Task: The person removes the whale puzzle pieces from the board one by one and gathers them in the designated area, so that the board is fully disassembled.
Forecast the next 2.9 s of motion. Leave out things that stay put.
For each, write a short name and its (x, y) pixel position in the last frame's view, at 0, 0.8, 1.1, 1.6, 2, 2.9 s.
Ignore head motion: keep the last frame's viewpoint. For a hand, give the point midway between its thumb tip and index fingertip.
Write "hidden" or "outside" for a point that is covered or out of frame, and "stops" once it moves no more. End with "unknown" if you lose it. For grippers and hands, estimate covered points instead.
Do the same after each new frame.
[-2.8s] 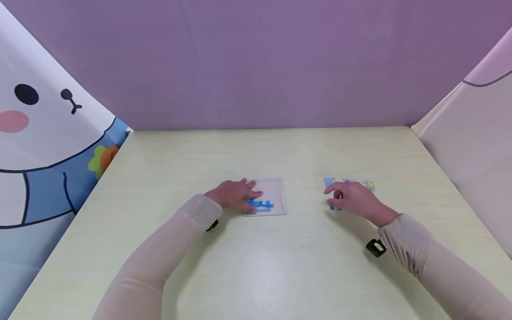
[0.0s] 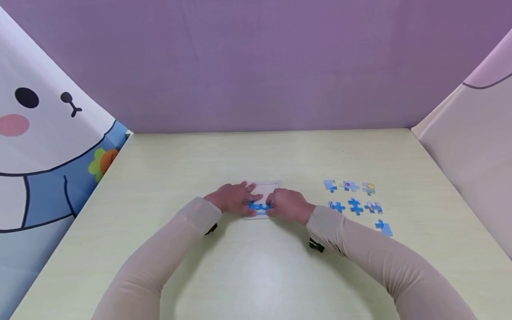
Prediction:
blue and white edge puzzle piece: (262, 209) (261, 208) (262, 209) (271, 209) (283, 210) (320, 213)
right hand: (266, 211) (266, 209) (264, 208) (272, 207) (284, 208) (321, 210)

